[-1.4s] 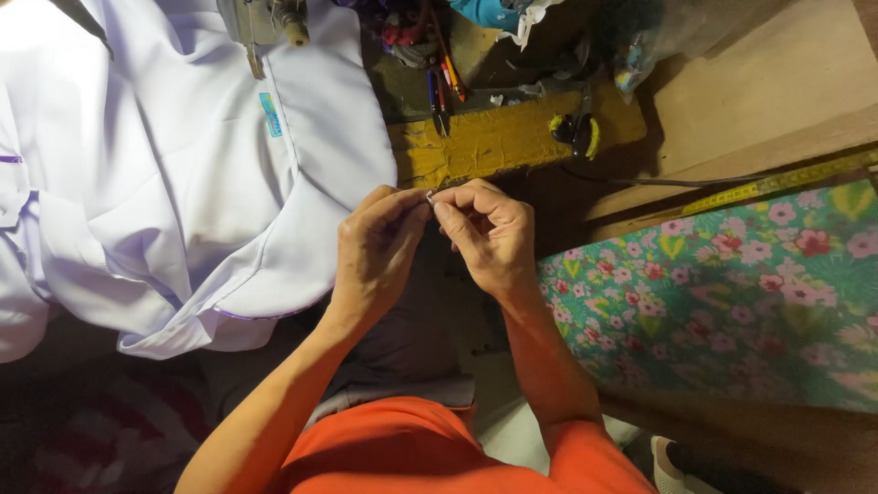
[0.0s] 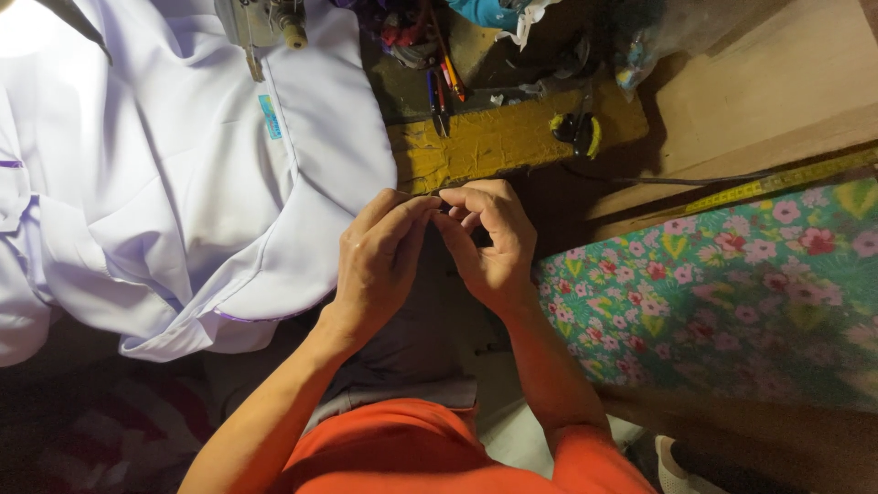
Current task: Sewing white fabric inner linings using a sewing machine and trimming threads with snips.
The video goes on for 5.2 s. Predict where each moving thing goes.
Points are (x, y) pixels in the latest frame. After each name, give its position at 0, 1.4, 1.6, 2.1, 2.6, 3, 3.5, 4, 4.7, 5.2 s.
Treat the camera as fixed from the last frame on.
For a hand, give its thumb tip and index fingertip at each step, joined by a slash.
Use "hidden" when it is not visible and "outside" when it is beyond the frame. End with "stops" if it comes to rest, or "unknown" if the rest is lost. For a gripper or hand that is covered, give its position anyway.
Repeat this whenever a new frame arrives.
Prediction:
small white fabric tag: hidden (427, 226) (429, 229) (429, 229) (430, 236) (428, 237) (436, 251) (407, 214) (389, 199) (421, 209)
red and blue thread snips: (438, 102) (438, 102) (438, 102) (438, 102) (438, 102) (438, 102) (438, 102) (438, 102) (455, 200) (431, 224)
left hand: (422, 213)/(436, 200) (426, 222)/(422, 232) (412, 221)/(424, 231) (427, 231)/(424, 236) (420, 238)/(425, 244) (427, 240)/(425, 246) (434, 254)/(430, 258) (404, 212)/(388, 244) (388, 203)/(385, 205) (419, 211)/(416, 215)
right hand: (436, 209)/(442, 195) (432, 228)/(432, 236) (438, 226)/(436, 239) (434, 231)/(436, 246) (434, 237)/(436, 250) (431, 242)/(435, 252) (438, 253)/(442, 261) (472, 111)/(430, 90) (459, 204)/(437, 200) (441, 233)/(424, 242)

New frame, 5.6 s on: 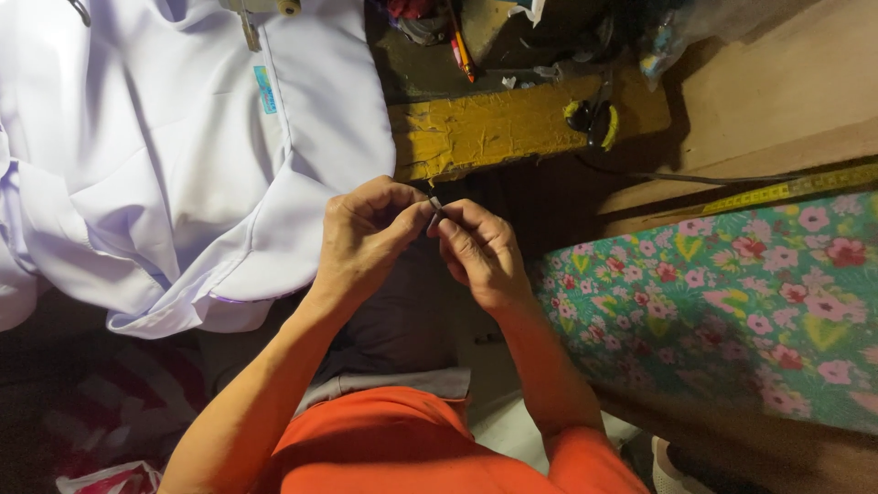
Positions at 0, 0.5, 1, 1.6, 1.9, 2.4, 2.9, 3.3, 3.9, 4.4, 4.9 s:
white shirt with purple piping: (167, 148) (167, 148) (167, 148) (167, 148) (167, 148) (139, 144) (113, 140) stops
small white fabric tag: (435, 203) (430, 212) (319, 207) (287, 181) (284, 129) (271, 93) (260, 90) (268, 94) hidden hidden hidden
red and blue thread snips: (438, 215) (483, 158) (482, 101) stops
left hand: (433, 205)/(430, 207) (426, 217)/(427, 220) (314, 202)/(316, 208) (278, 184)/(280, 189) (237, 119)/(244, 116) (217, 126)/(226, 130) (243, 95)/(252, 112) (239, 87)/(248, 103) (226, 92)/(221, 99) (230, 84)/(229, 91) (238, 88)/(230, 90)
right hand: (446, 222)/(430, 233) (482, 164)/(478, 173) (326, 216)/(324, 205) (294, 182)/(299, 192) (293, 124)/(300, 139) (277, 95)/(281, 104) (266, 93)/(273, 100) (276, 97)/(281, 88) (291, 106)/(286, 109) (288, 106)/(286, 107) (275, 86)/(238, 90)

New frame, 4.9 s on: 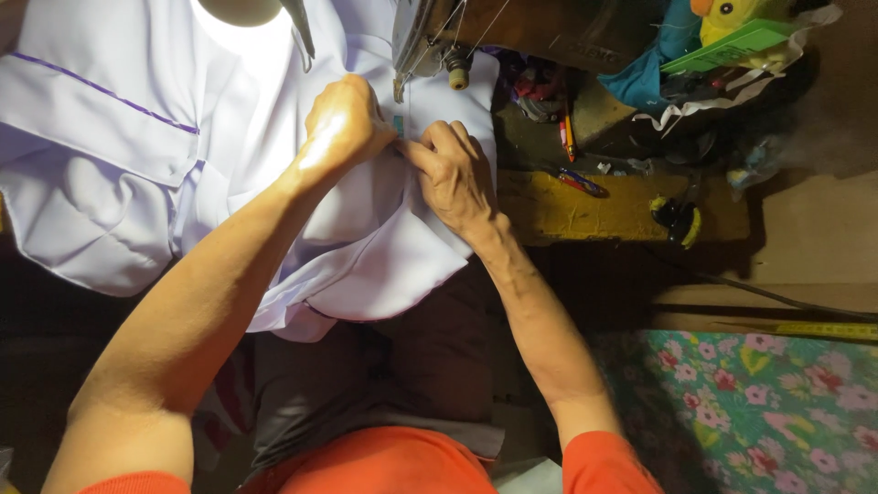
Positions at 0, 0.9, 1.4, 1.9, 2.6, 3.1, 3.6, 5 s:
left hand: (378, 133)/(370, 133) (362, 142)/(376, 146) (356, 145)/(380, 143) (357, 147)/(382, 145) (361, 154)/(395, 137) (362, 148)/(397, 126) (358, 129)/(396, 114) (361, 120)/(393, 114)
right hand: (422, 143)/(391, 141) (432, 160)/(397, 143) (436, 163)/(400, 141) (433, 160)/(403, 144) (416, 121)/(410, 88) (410, 117)/(409, 81) (410, 105)/(405, 81) (621, 157)/(641, 135)

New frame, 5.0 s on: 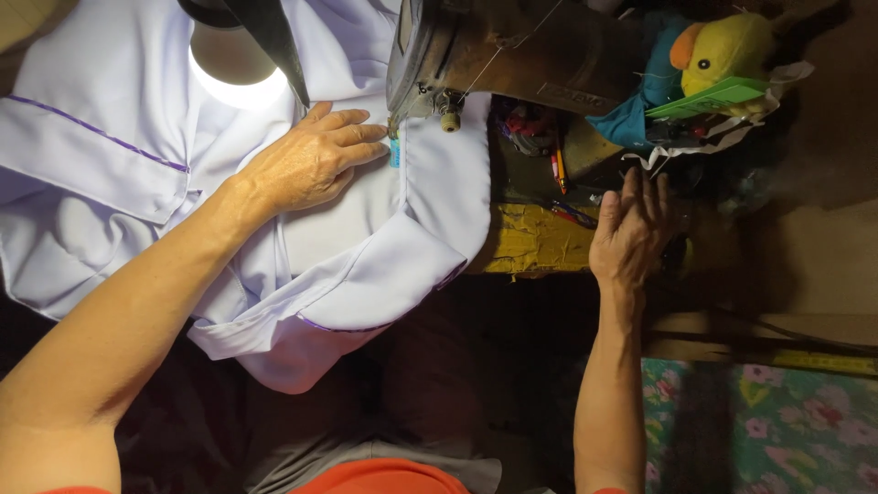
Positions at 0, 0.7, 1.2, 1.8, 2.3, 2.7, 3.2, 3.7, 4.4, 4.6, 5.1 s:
left hand: (353, 158)/(385, 152) (349, 161)/(383, 153) (344, 156)/(384, 151) (344, 150)/(385, 143) (346, 151)/(383, 142) (347, 149)/(383, 140) (347, 139)/(382, 131) (373, 171)/(377, 159) (384, 184)/(394, 162) stops
right hand: (610, 193)/(629, 171) (432, 189)/(416, 177) (405, 194)/(389, 171) (408, 184)/(391, 163) (406, 186)/(390, 165) (405, 184)/(392, 164) (407, 178)/(392, 158) (479, 197)/(476, 178) (607, 199)/(625, 175) (606, 201)/(621, 179) (593, 206)/(605, 189)

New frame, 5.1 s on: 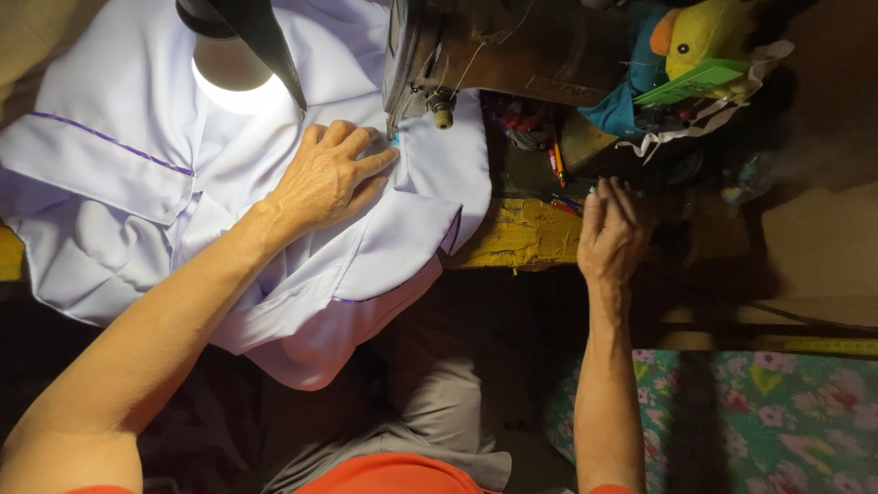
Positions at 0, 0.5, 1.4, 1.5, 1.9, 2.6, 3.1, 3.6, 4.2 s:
white shirt with purple piping: (265, 178) (264, 180) (257, 187) (256, 187) (260, 192) (259, 210) stops
red and blue thread snips: (567, 206) (567, 206) (567, 206) (567, 206) (567, 206) (562, 199) (474, 230) (408, 210) (427, 213)
left hand: (381, 182)/(392, 159) (382, 192)/(394, 166) (379, 195)/(390, 177) (377, 203)/(389, 179) (375, 233)/(387, 208) (383, 192)/(365, 186) (384, 174)/(383, 188) (377, 179)/(378, 190) (365, 167)/(364, 175)
right hand: (590, 197)/(602, 180) (600, 194)/(607, 177) (807, 149)/(829, 101) (828, 74)/(840, 74) (793, 82)/(783, 68) (563, 203)/(564, 195) (464, 238)/(474, 222) (405, 217)/(413, 215) (415, 219)/(426, 213)

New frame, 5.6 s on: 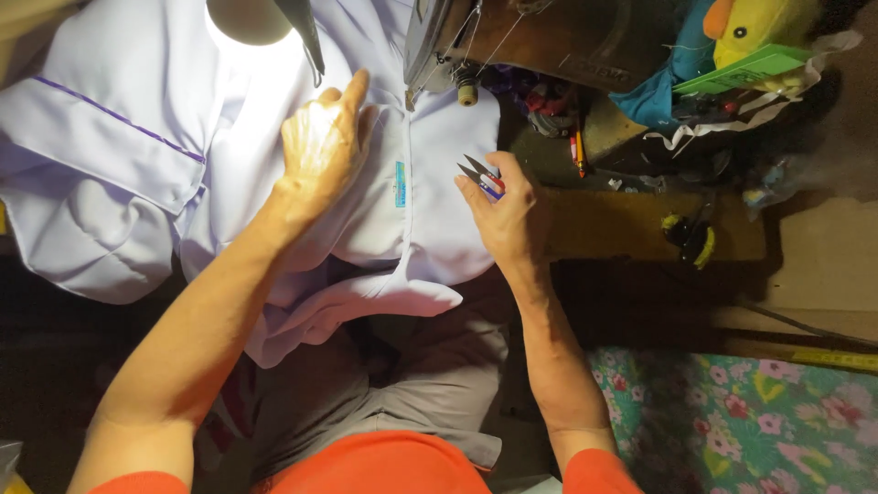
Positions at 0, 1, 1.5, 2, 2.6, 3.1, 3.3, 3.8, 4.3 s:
white shirt with purple piping: (268, 176) (198, 196) (172, 213) hidden hidden (175, 197) (174, 196) (175, 198) (181, 198)
red and blue thread snips: (483, 178) (416, 179) (255, 377) (312, 325) (374, 267) (346, 230) (348, 245) (349, 246) (363, 256)
left hand: (370, 111)/(357, 84) (295, 99)/(291, 125) (302, 227)/(311, 226) unknown
right hand: (457, 182)/(481, 166) (406, 174)/(405, 152) (263, 362)/(238, 342) (275, 274)/(278, 215) (384, 263)/(383, 259) (360, 220)/(351, 235) (346, 247)/(352, 229) (351, 246)/(358, 233) (324, 246)/(329, 218)

